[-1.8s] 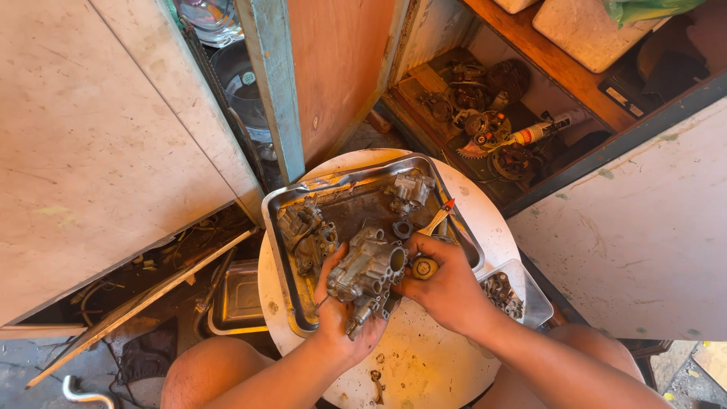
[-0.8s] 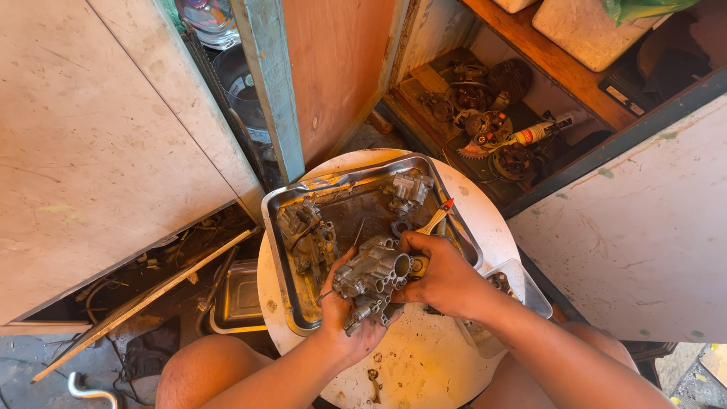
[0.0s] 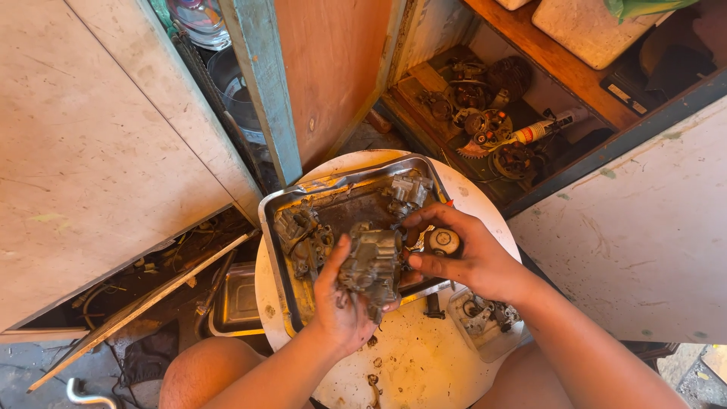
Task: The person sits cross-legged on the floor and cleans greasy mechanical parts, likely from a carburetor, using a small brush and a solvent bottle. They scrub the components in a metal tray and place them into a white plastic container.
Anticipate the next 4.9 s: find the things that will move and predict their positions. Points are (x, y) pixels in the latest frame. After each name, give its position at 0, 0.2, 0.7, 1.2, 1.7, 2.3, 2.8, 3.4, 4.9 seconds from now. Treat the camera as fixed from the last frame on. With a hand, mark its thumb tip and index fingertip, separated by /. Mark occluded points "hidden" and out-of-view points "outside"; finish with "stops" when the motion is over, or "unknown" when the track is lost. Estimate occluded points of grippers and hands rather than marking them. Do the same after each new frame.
grey metal carburetor with float bowl: (371, 265) (376, 262) (364, 263) (376, 271) (380, 269) (367, 260) (334, 293) (355, 298) (354, 285)
screwdriver with round-ended handle: (442, 243) (436, 250) (431, 257) (421, 270) (419, 265) (411, 271) (433, 251) (430, 232) (430, 231)
left hand: (346, 240)/(385, 254) (361, 239)/(372, 243) (378, 250)/(346, 224) (354, 237)/(385, 264) (338, 238)/(378, 260) (389, 278)/(355, 228) (369, 311)/(346, 271) (379, 315)/(364, 275) (377, 291)/(360, 268)
right hand: (413, 259)/(406, 227) (405, 259)/(393, 229) (399, 273)/(384, 227) (397, 283)/(373, 234) (399, 302)/(385, 231) (381, 302)/(383, 236) (417, 262)/(406, 237) (450, 205)/(445, 193) (410, 243)/(414, 213)

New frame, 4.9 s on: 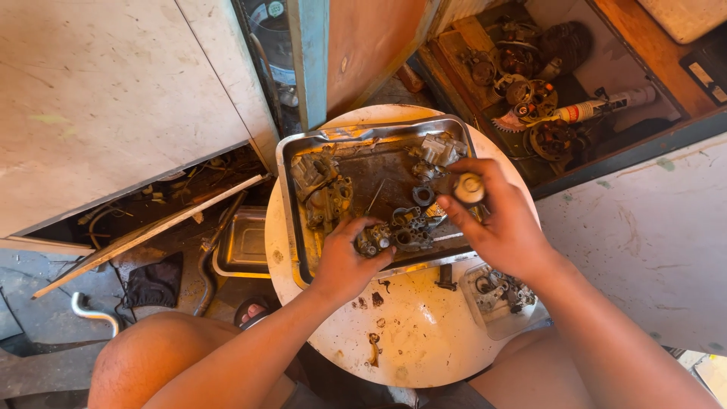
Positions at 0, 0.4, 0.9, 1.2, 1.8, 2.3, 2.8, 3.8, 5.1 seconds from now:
grey metal carburetor with float bowl: (373, 240) (377, 246) (380, 254) (380, 250) (363, 252) (363, 252) (363, 252) hidden hidden
grimy carburetor body with open bores: (314, 174) (314, 174) (314, 174) (314, 174) (317, 170) (307, 148) (328, 184) (397, 249) (396, 225)
screwdriver with round-ended handle: (468, 191) (438, 209) (439, 212) (439, 211) (435, 210) (439, 214) (459, 202) (446, 247) (453, 216)
left hand: (395, 250)/(378, 224) (381, 266)/(374, 235) (382, 270)/(375, 240) (379, 271)/(373, 239) (338, 176)/(314, 157) (318, 147)/(297, 150) (302, 155)/(332, 168) (391, 223)/(411, 238) (372, 203)/(407, 222)
right hand: (444, 201)/(454, 170) (423, 217)/(420, 186) (423, 222)/(419, 187) (425, 222)/(421, 188) (424, 223)/(419, 188) (428, 225)/(424, 192) (443, 218)/(444, 188) (415, 238)/(423, 242) (418, 217)/(430, 212)

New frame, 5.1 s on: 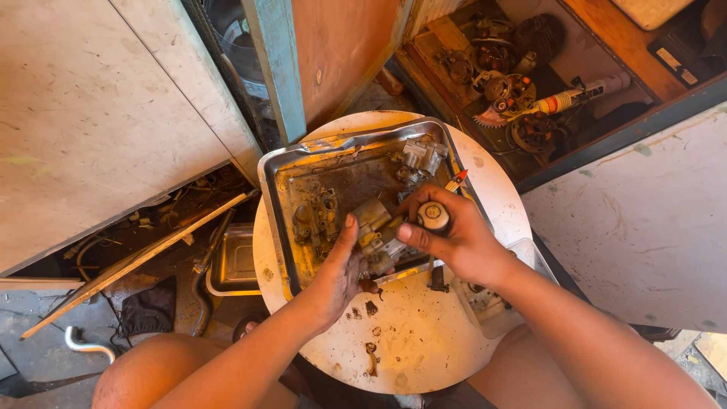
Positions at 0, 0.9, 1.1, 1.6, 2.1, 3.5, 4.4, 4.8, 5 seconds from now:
grimy carburetor body with open bores: (378, 236) (352, 243) (342, 244) (337, 243) (335, 237) stops
screwdriver with round-ended handle: (433, 224) (417, 272) (419, 278) (429, 264) (407, 262) (409, 254) stops
left hand: (351, 218)/(392, 231) (364, 226)/(373, 212) (375, 251)/(356, 212) (370, 259)/(345, 210) (370, 247)/(339, 212) (361, 244)/(333, 211) (366, 243)/(333, 211) stops
right hand: (398, 228)/(410, 221) (382, 275)/(396, 270) (386, 279)/(395, 275) (392, 270)/(400, 263) (373, 266)/(372, 258) (368, 248)/(367, 255) (374, 254)/(374, 244) (370, 250)/(372, 260) (372, 260)/(378, 247)

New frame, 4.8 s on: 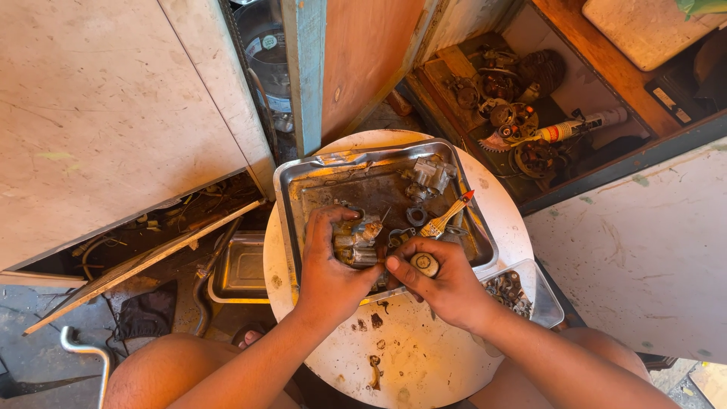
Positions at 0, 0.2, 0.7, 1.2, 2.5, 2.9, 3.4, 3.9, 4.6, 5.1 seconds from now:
grimy carburetor body with open bores: (357, 241) (358, 242) (360, 242) (357, 241) (374, 269) (370, 274) (361, 270) (380, 291) (385, 306) (383, 305)
screwdriver with round-ended handle: (424, 266) (427, 265) (427, 265) (425, 265) (453, 239) (456, 234) (460, 236) (462, 236) (458, 238) (459, 241)
left hand: (384, 251)/(353, 218) (388, 254)/(354, 220) (389, 257)/(356, 223) (394, 257)/(353, 221) (325, 234)/(389, 235) (321, 225)/(379, 241) (329, 227)/(378, 238) (405, 320)/(389, 268) (410, 341)/(390, 273) (404, 346)/(389, 273)
right hand: (389, 258)/(389, 268) (390, 268)/(396, 256) (389, 264)/(392, 261) (392, 261)/(393, 262) (418, 232)/(421, 218) (419, 228)/(421, 219) (423, 230)/(428, 221) stops

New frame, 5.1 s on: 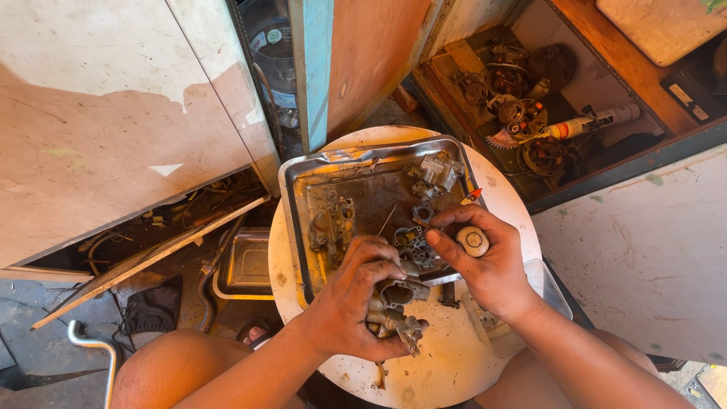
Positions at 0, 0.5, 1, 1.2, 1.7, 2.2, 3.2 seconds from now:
grimy carburetor body with open bores: (394, 307) (320, 198) (318, 180) (324, 184) (330, 183) (327, 183) (322, 197)
screwdriver with round-ended handle: (471, 242) (486, 217) (454, 216) (449, 214) (452, 214) (464, 210) (470, 248)
left hand: (415, 349)/(400, 274) (356, 204)/(321, 187) (334, 195)/(306, 165) (337, 199)/(313, 169) (347, 194)/(319, 169) (349, 193)/(325, 176) (329, 261)/(363, 221)
right hand: (433, 234)/(437, 226) (445, 212)/(454, 203) (427, 225)/(421, 218) (422, 220)/(417, 212) (416, 217)/(420, 208) (429, 214)/(429, 204) (434, 268)/(421, 236)

